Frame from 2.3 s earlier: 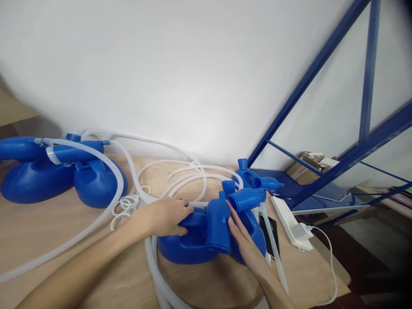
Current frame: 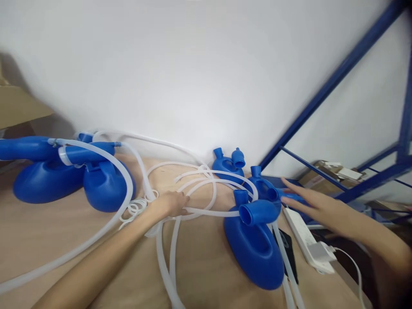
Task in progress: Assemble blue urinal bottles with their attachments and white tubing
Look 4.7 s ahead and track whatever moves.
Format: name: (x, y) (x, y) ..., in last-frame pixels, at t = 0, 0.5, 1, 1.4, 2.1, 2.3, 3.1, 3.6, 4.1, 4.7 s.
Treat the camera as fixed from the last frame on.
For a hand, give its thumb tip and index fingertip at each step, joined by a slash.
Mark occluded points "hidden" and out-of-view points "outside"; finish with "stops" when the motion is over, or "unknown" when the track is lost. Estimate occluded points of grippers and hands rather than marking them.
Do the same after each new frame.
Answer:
white corrugated tube: (198, 211) (228, 193) outside outside outside hidden hidden hidden hidden hidden
white corrugated tube with end cap: (214, 189) (214, 189) (214, 189) (214, 189) (205, 166) (202, 166) (172, 113) (213, 164) (198, 174) (175, 184)
left hand: (186, 213)/(186, 206) (208, 194)/(208, 198) outside (180, 197)/(178, 190) (171, 168)/(173, 168) (172, 165)/(173, 166) (145, 133)/(149, 135) (153, 162)/(153, 157) (100, 148)/(101, 144) (110, 155)/(105, 146)
right hand: (283, 199)/(279, 185) (299, 305)/(295, 279) (302, 232)/(298, 227) (319, 235)/(306, 232) (199, 207)/(198, 181) (182, 201)/(185, 183) (191, 189)/(195, 176) (178, 161)/(179, 152) (121, 148)/(125, 140) (114, 152)/(120, 146)

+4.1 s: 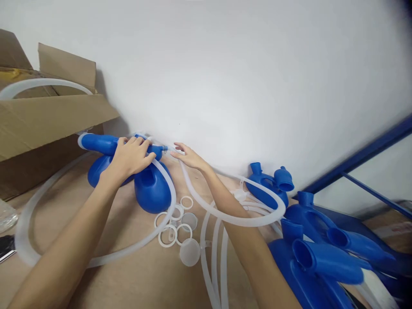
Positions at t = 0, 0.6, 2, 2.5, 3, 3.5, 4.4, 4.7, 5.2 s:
blue urinal bottle with funnel attachment: (152, 182) (154, 185) (155, 186) (155, 186) (155, 186) (160, 185) (167, 183) (163, 184) (163, 184)
blue funnel attachment with white lid: (99, 143) (99, 143) (99, 143) (99, 143) (99, 143) (99, 143) (85, 148) (89, 151) (89, 151)
white corrugated tube with end cap: (282, 209) (260, 219) (254, 216) (253, 219) (256, 229) (261, 235) (267, 242) (269, 240) (273, 244)
white corrugated tube with end cap: (29, 253) (29, 253) (29, 253) (29, 253) (29, 253) (29, 253) (28, 265) (36, 265) (36, 265)
left hand: (153, 151)/(152, 146) (160, 158)/(155, 149) (158, 156)/(154, 149) (156, 156)/(153, 150) (158, 158)/(152, 151) (168, 157)/(160, 151) (135, 180)/(145, 156) (159, 163)/(149, 155) (157, 167)/(152, 148)
right hand: (169, 152)/(172, 145) (162, 155)/(167, 150) (159, 163)/(156, 147) (159, 161)/(167, 154) (166, 163)/(171, 160) (168, 169)/(163, 163) (173, 167)/(170, 166) (170, 167)/(166, 165) (172, 168)/(172, 166)

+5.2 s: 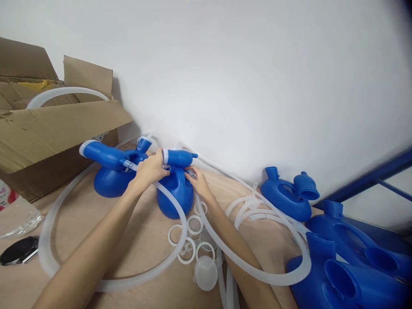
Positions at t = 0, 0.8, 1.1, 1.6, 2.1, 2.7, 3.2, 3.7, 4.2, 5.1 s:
blue urinal bottle with funnel attachment: (175, 188) (187, 178) (218, 189) (242, 212) (246, 217) (243, 217) stops
white corrugated tube with end cap: (306, 266) (318, 287) outside outside (348, 308) stops
translucent white lid: (164, 157) (179, 155) (200, 166) (221, 182) (230, 186) (224, 191) (224, 185) (214, 185) (205, 210) (199, 226)
white plastic ring: hidden hidden hidden hidden (263, 198) (263, 198) (263, 198) (263, 198) (263, 198) (236, 188)
left hand: (169, 170)/(164, 152) (179, 164)/(183, 145) (212, 172)/(203, 155) (236, 193)/(226, 175) (232, 195)/(238, 178) (222, 189)/(221, 186) (222, 193)/(231, 173) (224, 192)/(219, 182) (231, 208)/(232, 203) (230, 195)/(221, 189)
right hand: (184, 172)/(183, 170) (199, 162)/(197, 158) (227, 169)/(220, 162) (248, 184)/(252, 167) (237, 176)/(229, 174) (228, 178)/(223, 175) (232, 175)/(226, 173) (232, 173)/(226, 173) (236, 174)/(229, 173) (236, 175)/(229, 173)

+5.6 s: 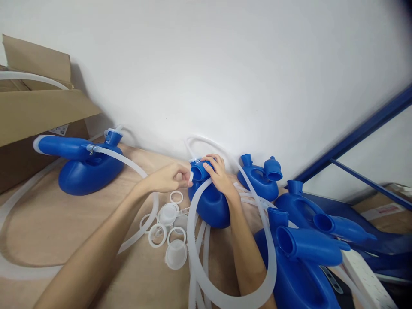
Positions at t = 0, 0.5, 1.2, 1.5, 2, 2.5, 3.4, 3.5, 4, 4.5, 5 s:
blue urinal bottle with funnel attachment: (210, 199) (210, 199) (210, 199) (211, 199) (209, 198) (208, 199) (205, 199) (206, 199) (206, 198) (208, 200) (206, 189)
white corrugated tube with end cap: (272, 262) (272, 262) (283, 271) (284, 272) (286, 271) (290, 271) (290, 275) (293, 275) (288, 276) stops
white plastic ring: (183, 177) (163, 222) stops
left hand: (191, 184)/(186, 187) (192, 171)/(202, 163) (204, 162)/(204, 161) (201, 165)/(202, 156) (192, 151)/(195, 155) (181, 157)/(181, 151) (196, 156)/(180, 158) (193, 154)/(176, 155) (182, 222)/(176, 229) (205, 188)/(207, 176) (203, 182)/(202, 166)
right hand: (205, 163)/(200, 161) (215, 168)/(209, 164) (218, 171)/(209, 170) (217, 172)/(207, 170) (215, 174)/(203, 171) (215, 173)/(204, 172) (213, 175)/(200, 173) (214, 175)/(201, 172) (216, 169)/(207, 164) (217, 168)/(219, 156) (205, 193)/(204, 170)

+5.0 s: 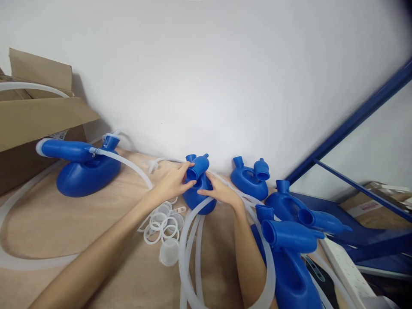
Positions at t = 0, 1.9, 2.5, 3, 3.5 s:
blue urinal bottle with funnel attachment: (199, 189) (127, 171) (124, 176) stops
white corrugated tube with end cap: (269, 262) (268, 244) (343, 264) outside outside
left hand: (195, 181)/(195, 167) (138, 162)/(118, 135) (173, 215)/(174, 199) (190, 205)/(183, 200) (214, 216)/(207, 210)
right hand: (197, 192)/(197, 171) (245, 172)/(245, 167) unknown

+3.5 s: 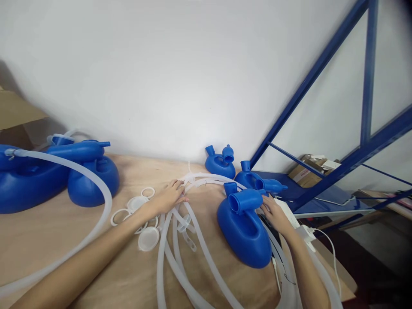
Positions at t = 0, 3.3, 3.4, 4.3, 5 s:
blue urinal bottle: (31, 187) (45, 178) (50, 179) (99, 181) (99, 182)
blue funnel attachment with white lid: (6, 158) (10, 149) (18, 150) (94, 153) (96, 152)
white corrugated tube with end cap: (299, 236) (257, 213) (257, 213) hidden hidden
white corrugated tube with end cap: (35, 276) outside outside outside outside
left hand: (189, 199)/(183, 195) (47, 167)/outside unknown
right hand: (258, 202)/(253, 201) (143, 287)/(143, 287) (143, 291)/(142, 289) (114, 161)/(122, 154) (112, 168)/(116, 158)

